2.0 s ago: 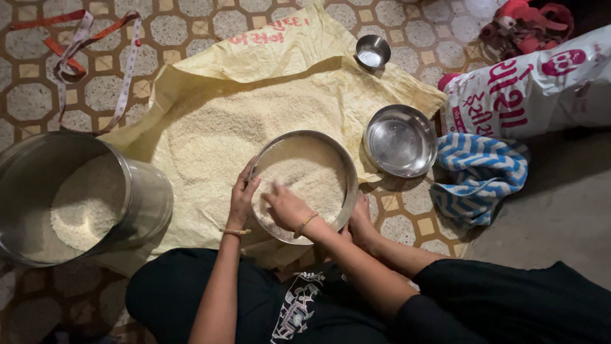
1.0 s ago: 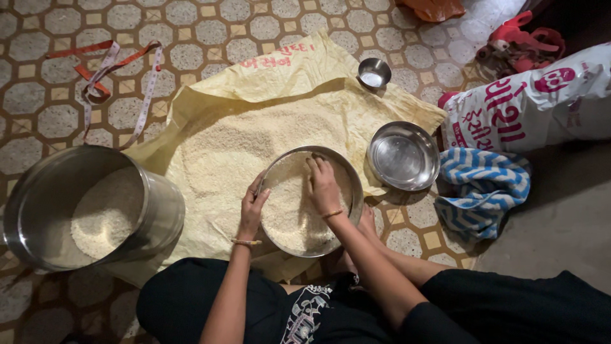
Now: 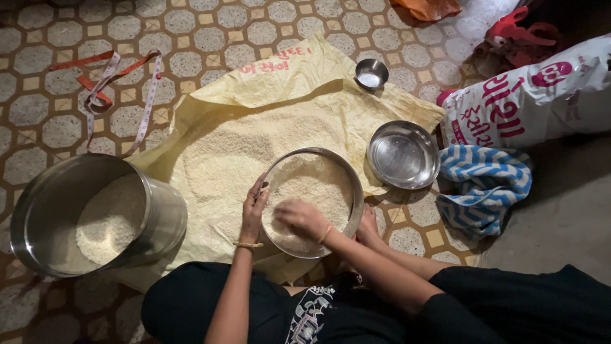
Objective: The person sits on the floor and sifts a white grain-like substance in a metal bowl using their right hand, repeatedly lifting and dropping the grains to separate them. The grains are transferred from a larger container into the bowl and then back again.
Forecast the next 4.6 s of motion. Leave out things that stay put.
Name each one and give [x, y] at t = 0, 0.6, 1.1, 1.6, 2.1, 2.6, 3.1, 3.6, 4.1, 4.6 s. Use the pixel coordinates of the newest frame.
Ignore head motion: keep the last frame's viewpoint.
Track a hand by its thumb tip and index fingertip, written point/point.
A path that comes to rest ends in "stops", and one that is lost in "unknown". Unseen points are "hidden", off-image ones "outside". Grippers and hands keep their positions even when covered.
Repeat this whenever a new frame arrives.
round metal sieve with grains: [311, 203] [312, 203] [287, 192] [296, 175] [308, 207] stops
left hand: [265, 193]/[262, 176] [268, 195]/[262, 176] [243, 194]/[241, 182] [261, 192]/[249, 181] [263, 187]/[265, 175] [262, 189]/[263, 176] stops
right hand: [277, 216]/[271, 212] [287, 198]/[287, 187] [323, 169]/[323, 161] [345, 154]/[338, 154] [340, 167]/[336, 167] [303, 180]/[309, 169] [283, 210]/[278, 205] [292, 193]/[290, 187] [316, 174]/[317, 170] [303, 175]/[303, 173]

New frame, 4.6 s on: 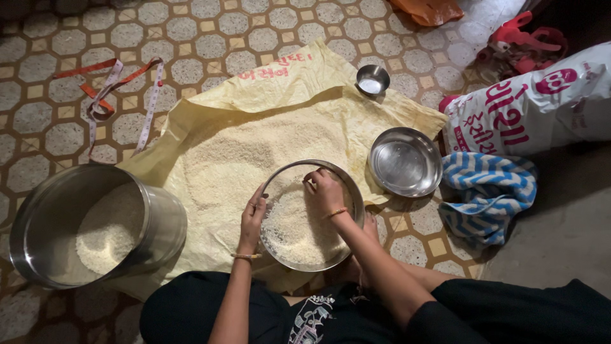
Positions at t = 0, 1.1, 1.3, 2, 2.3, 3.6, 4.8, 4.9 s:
round metal sieve with grains: [311, 215] [310, 214] [308, 215] [308, 215] [309, 213] [312, 189] [309, 212] [310, 211]
left hand: [263, 200]/[263, 186] [262, 199]/[263, 186] [263, 199]/[262, 186] [261, 200]/[261, 186] [263, 198]/[261, 185] [284, 202]/[268, 190] [261, 197]/[262, 181] [261, 197]/[262, 182]
right hand: [306, 182]/[307, 180] [351, 158]/[352, 157] [324, 188]/[331, 185] [301, 200]/[302, 192] [280, 215]/[302, 186] [356, 168]/[360, 160] [275, 235]/[266, 230] [277, 232]/[271, 228]

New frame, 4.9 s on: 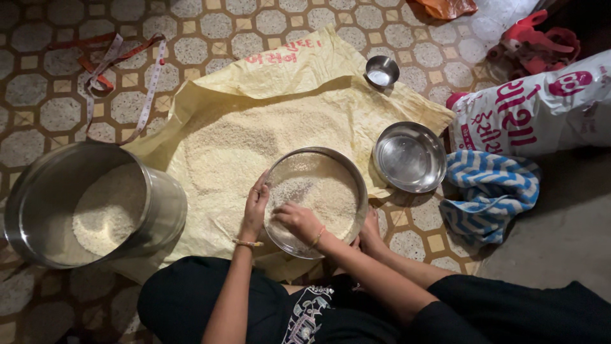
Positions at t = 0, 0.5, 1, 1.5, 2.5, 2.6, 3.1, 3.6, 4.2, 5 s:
round metal sieve with grains: [315, 203] [316, 205] [314, 204] [315, 205] [315, 203] [316, 203] [316, 202] [315, 203] [309, 212] [293, 188]
left hand: [266, 186]/[268, 170] [269, 189]/[270, 172] [267, 189]/[268, 173] [268, 187]/[269, 173] [268, 186]/[270, 171] [267, 185]/[269, 171] [268, 185]/[269, 171] [266, 186]/[267, 173] [259, 193]/[262, 181] [240, 191]/[235, 186]
right hand: [280, 221]/[274, 218] [284, 198]/[287, 179] [302, 189]/[323, 166] [290, 206]/[305, 176] [287, 209]/[303, 178] [281, 218]/[291, 186] [294, 190]/[311, 171] [274, 226]/[272, 193] [286, 215]/[285, 196] [343, 154]/[356, 144]

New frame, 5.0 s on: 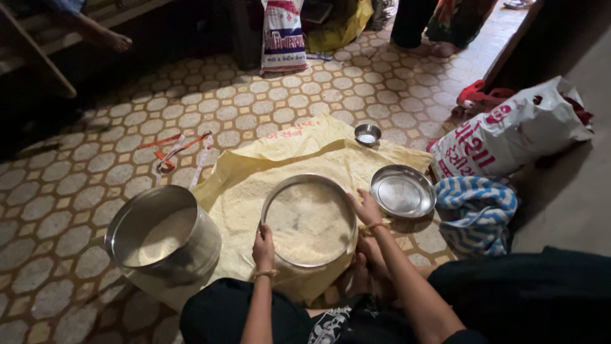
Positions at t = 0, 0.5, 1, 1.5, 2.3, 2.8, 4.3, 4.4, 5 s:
round metal sieve with grains: [308, 222] [310, 224] [312, 225] [316, 245] [312, 237] stops
left hand: [266, 225]/[263, 225] [264, 227]/[264, 222] [276, 231]/[269, 224] [278, 225]/[278, 220] [274, 217]/[274, 215] [267, 213]/[274, 212] [258, 217]/[270, 215] stops
right hand: [346, 190]/[357, 184] [346, 195]/[341, 207] [344, 200]/[342, 204] [338, 209]/[339, 205] [299, 240]/[299, 236] [295, 236]/[297, 213] [314, 233]/[314, 232] [318, 227]/[324, 227] [310, 224]/[309, 221]

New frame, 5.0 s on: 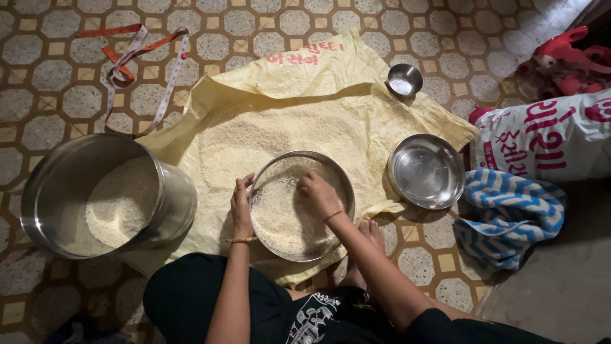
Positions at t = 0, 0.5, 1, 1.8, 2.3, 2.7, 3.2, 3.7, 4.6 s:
left hand: [235, 181]/[253, 174] [238, 181]/[254, 174] [239, 180]/[254, 174] [250, 182]/[257, 176] [246, 182]/[257, 175] [242, 183]/[256, 176] [241, 183]/[253, 176] [240, 183]/[253, 175] [257, 184]/[255, 176]
right hand: [303, 190]/[302, 187] [299, 187]/[304, 188] [319, 192]/[317, 189] [318, 185]/[324, 171] [295, 195]/[315, 167] [273, 195]/[282, 174] [310, 225]/[299, 221] [286, 242]/[272, 237] [301, 190]/[298, 188]

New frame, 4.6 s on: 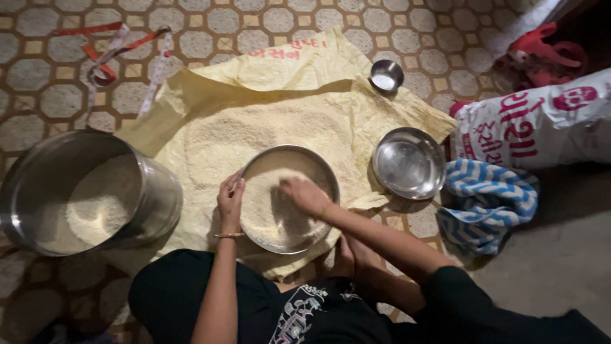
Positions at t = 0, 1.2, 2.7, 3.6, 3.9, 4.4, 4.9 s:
left hand: [242, 180]/[239, 173] [244, 181]/[241, 171] [238, 177]/[241, 169] [241, 179]/[244, 169] [222, 180]/[235, 169] [228, 180]/[241, 168] [230, 178]/[242, 167]
right hand: [285, 186]/[282, 184] [301, 233]/[297, 231] [285, 184]/[297, 164] [293, 193]/[291, 188] [274, 224]/[275, 215] [263, 216]/[262, 192] [276, 185]/[289, 161]

